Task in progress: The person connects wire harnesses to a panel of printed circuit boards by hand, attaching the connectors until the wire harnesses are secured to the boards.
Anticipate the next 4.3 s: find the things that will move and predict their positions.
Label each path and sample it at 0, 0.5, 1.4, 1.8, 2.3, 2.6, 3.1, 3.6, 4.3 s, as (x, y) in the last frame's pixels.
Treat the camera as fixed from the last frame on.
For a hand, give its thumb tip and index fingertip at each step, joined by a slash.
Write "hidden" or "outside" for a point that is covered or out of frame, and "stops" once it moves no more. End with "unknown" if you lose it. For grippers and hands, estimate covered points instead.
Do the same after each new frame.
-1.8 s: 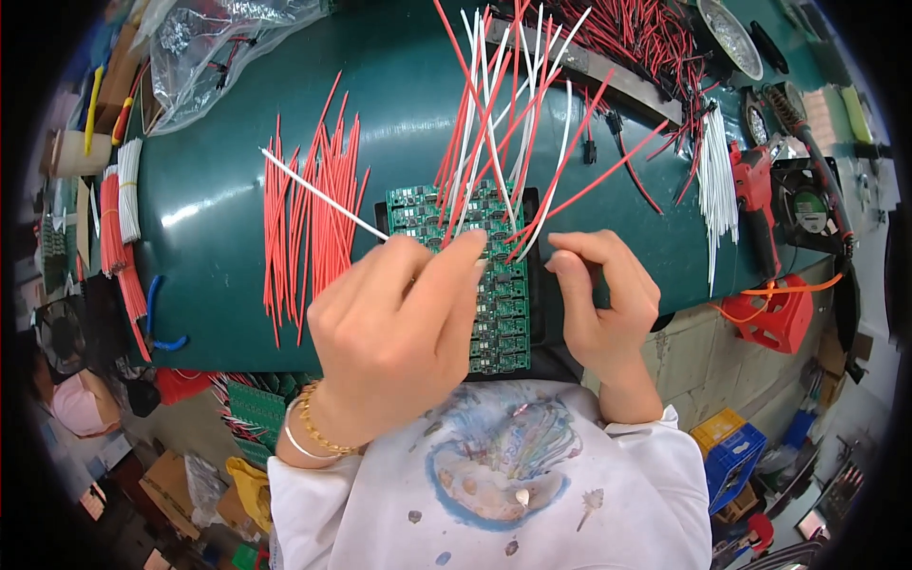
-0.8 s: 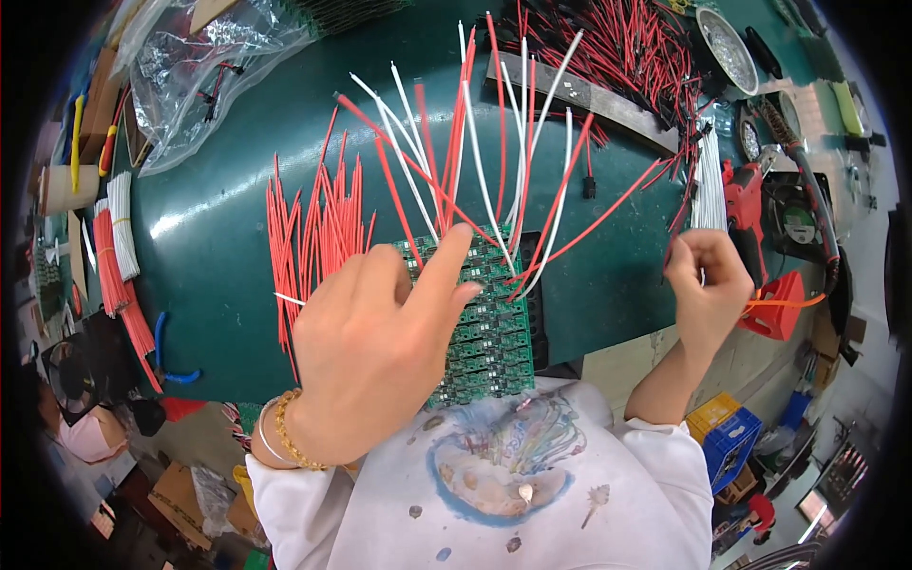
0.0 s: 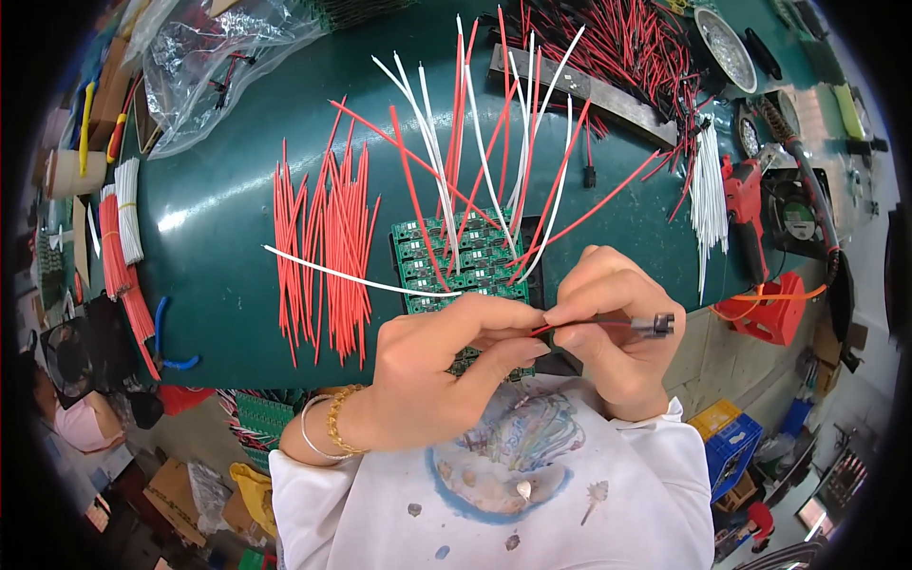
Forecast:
red-black wire harness with black connector: (606, 325) (571, 339) (493, 201) (493, 202) (444, 164) (424, 150) (460, 142) stops
red-black wire harness with black connector: (589, 150) (589, 150) (589, 150) (589, 150) (589, 150) (589, 150) (589, 150) (628, 311) (541, 313)
left hand: (532, 343)/(534, 322) (505, 334)/(505, 320) (439, 221)/(440, 212) (437, 221)/(441, 212) (447, 216)/(435, 220) (446, 213)/(426, 221) (426, 251)/(411, 241) (557, 327)/(584, 300) (496, 318)/(501, 306)
right hand: (536, 333)/(550, 312) (516, 333)/(537, 316) (499, 219)/(514, 222) (499, 222)/(512, 222) (563, 217)/(567, 193) (631, 193)/(642, 178) (626, 215)/(643, 217) (651, 337)/(664, 339) (511, 322)/(554, 316)

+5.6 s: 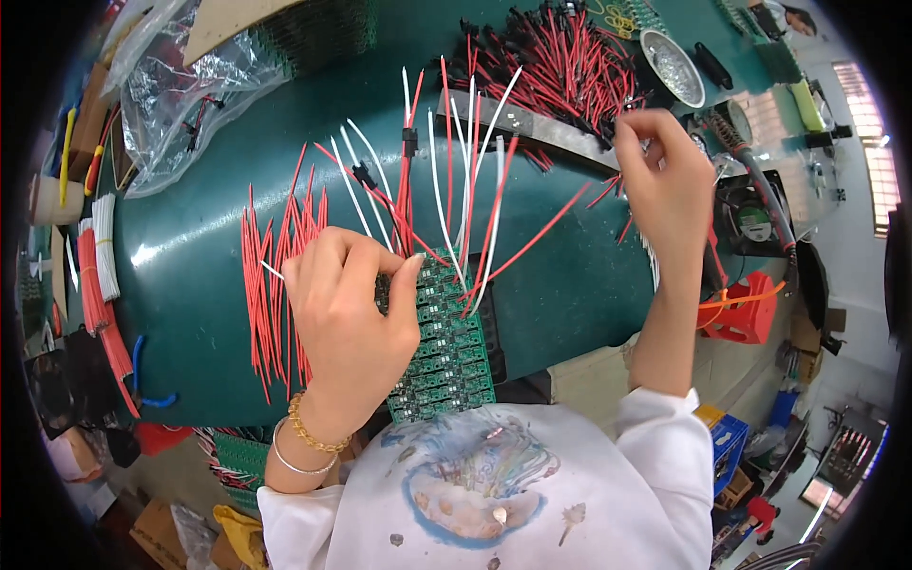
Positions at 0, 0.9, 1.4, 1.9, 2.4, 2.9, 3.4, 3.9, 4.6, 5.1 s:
red-black wire harness with black connector: hidden (632, 164) (692, 189) (684, 266) (594, 333) (477, 299) (451, 274) (450, 271) (445, 272) (408, 231)
left hand: (408, 266)/(392, 273) (409, 301)/(398, 296) (478, 324)/(472, 323) (526, 349)/(532, 325) (525, 368)/(534, 353) (414, 318)/(408, 314) (408, 301)/(402, 292) (412, 293)/(403, 287) (412, 293)/(406, 287) (417, 291)/(406, 300)
right hand: (617, 135)/(618, 132) (640, 170)/(646, 168) (699, 219)/(699, 216) (702, 286)/(700, 279) (562, 355)/(568, 331) (480, 304)/(490, 300) (458, 281)/(463, 280) (448, 286)/(457, 282) (446, 280)/(460, 283) (577, 268)/(571, 248)

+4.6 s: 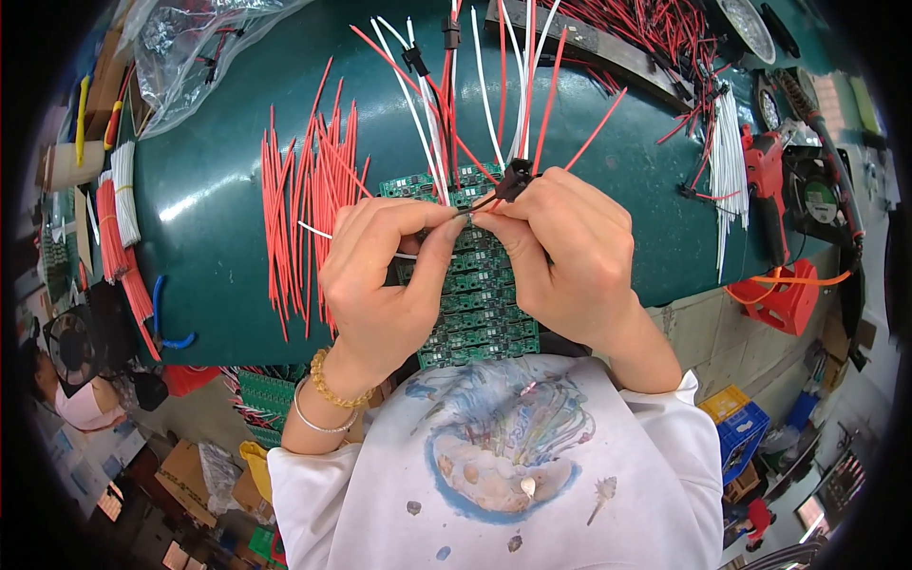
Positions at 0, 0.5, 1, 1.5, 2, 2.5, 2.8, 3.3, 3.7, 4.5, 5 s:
red-black wire harness with black connector: (490, 201) (448, 151) (451, 123) stops
red-black wire harness with black connector: (707, 197) (707, 197) (749, 232) (574, 369) (520, 302) (517, 283) (415, 175) stops
red-black wire harness with black connector: hidden hidden hidden hidden hidden hidden hidden (711, 181) (648, 269) (470, 338) (471, 319)
left hand: (449, 224)/(442, 216) (456, 222)/(441, 231) (489, 304)/(486, 300) (528, 358)/(537, 333) (445, 297)/(458, 271) (457, 286)/(469, 263) (452, 238)/(437, 256) (492, 286)/(474, 296) (574, 344)/(573, 316) (446, 326)/(453, 306) (451, 315)/(455, 291)
right hand: (490, 210)/(507, 214) (645, 211)/(641, 185) (741, 243)/(748, 239) (546, 356)/(544, 338) (528, 303)/(519, 273) (527, 277)/(518, 254) (642, 194)/(650, 176) (713, 199)/(713, 211) (638, 303)/(648, 296) (499, 294)/(494, 281) (493, 284)/(497, 269)

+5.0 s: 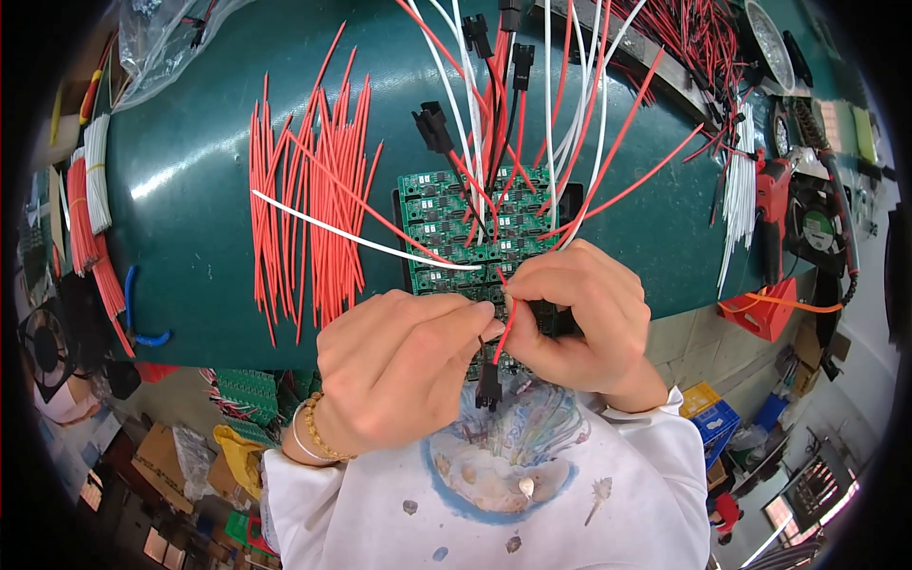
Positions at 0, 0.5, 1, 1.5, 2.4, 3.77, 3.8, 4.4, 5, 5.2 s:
red-black wire harness with black connector: (500, 342) (501, 338) (523, 209) (519, 198) stops
red-black wire harness with black connector: hidden hidden hidden hidden (712, 147) (442, 185) (442, 186) (427, 138) (425, 82) (425, 82)
red-black wire harness with black connector: hidden hidden hidden hidden hidden hidden hidden hidden (705, 105) (796, 185)
long white wire: (361, 241) (361, 241) (361, 241) (363, 209) (536, 127) stops
long red wire: (362, 204) (362, 204) (362, 204) (359, 182) (578, 148) stops
left hand: (466, 328)/(478, 307) (465, 327)/(471, 311) (441, 280)/(433, 275) (400, 239)/(415, 213) (416, 261)/(416, 254) (381, 199)/(377, 187) (382, 198)/(379, 187) (399, 186)/(392, 181) (372, 182)/(360, 173) (457, 276)/(453, 262)
right hand: (511, 294)/(524, 284) (512, 296)/(526, 285) (511, 269)/(518, 260) (556, 274)/(564, 267) (706, 157)/(711, 173) (466, 202)/(469, 188) (466, 201)/(468, 189) (496, 208)/(495, 200) (707, 103)/(713, 108) (748, 227)/(751, 228)

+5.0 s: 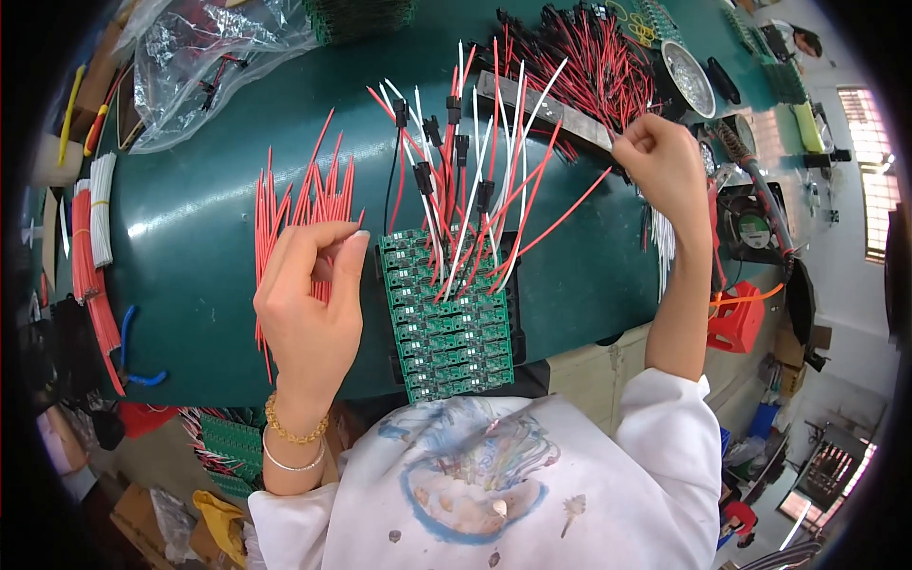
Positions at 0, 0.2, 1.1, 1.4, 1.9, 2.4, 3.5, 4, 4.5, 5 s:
red-black wire harness with black connector: (624, 150) (702, 194) (409, 245) (411, 242) (363, 202) (392, 189) stops
red-black wire harness with black connector: hidden hidden hidden hidden hidden (662, 234) (431, 271) (426, 273) hidden hidden
left hand: (356, 241)/(347, 234) (423, 302)/(420, 288) (367, 257)/(363, 251) (368, 257)/(367, 249) (376, 249)/(368, 249) (423, 324)/(428, 313) (379, 285)/(372, 281) (376, 283)/(369, 279) (371, 270)/(363, 272) (333, 292)/(331, 302)
right hand: (624, 148)/(631, 151) (664, 241)/(668, 241) (432, 249)/(431, 245) (424, 254)/(424, 248) (584, 212)/(583, 202) (680, 266)/(687, 264) (435, 285)/(440, 276) (432, 282)/(440, 274) (505, 298)/(508, 288) (653, 259)/(655, 266)

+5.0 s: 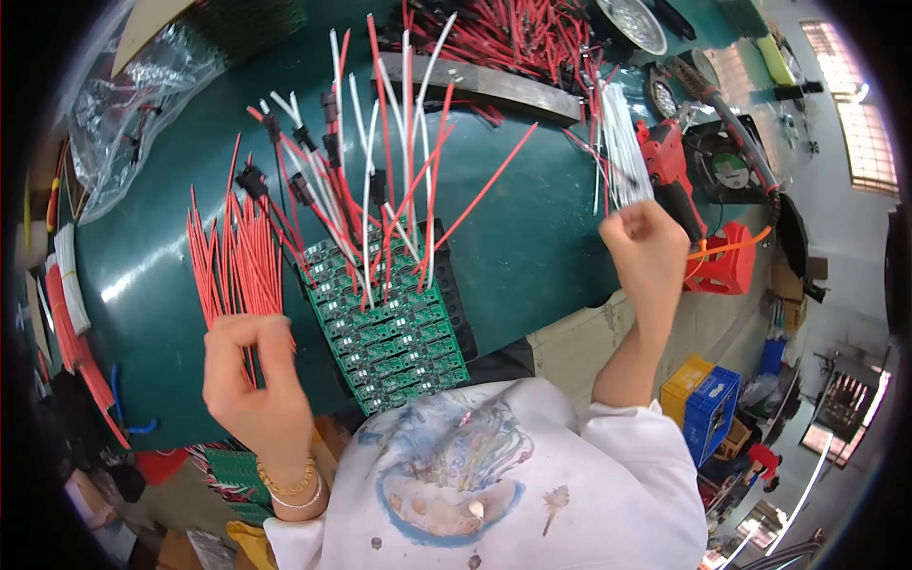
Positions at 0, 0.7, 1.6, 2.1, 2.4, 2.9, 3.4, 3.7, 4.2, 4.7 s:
red-black wire harness with black connector: (610, 197) (494, 347) (383, 370) (376, 357) (367, 354) (298, 240) (317, 232) stops
red-black wire harness with black connector: (589, 154) (499, 198) (499, 198) (499, 198) (499, 198) (499, 198) (508, 309) (446, 335) (354, 405) (382, 397)
left hand: (268, 317)/(267, 327) (459, 355)/(454, 347) (324, 358)/(322, 342) (322, 351)/(318, 339) (326, 347)/(318, 340) (322, 302)/(309, 312) (446, 379)/(429, 355) (425, 375)/(414, 358) (330, 368)/(329, 350) (336, 381)/(332, 354)
right hand: (619, 217)/(623, 224) (471, 354)/(471, 332) (394, 350)/(374, 334) (387, 339)/(368, 329) (380, 338)/(366, 329) (528, 214)/(526, 202) (509, 315)/(519, 312) (432, 361)/(446, 342) (387, 362)/(363, 351) (389, 380)/(365, 355)

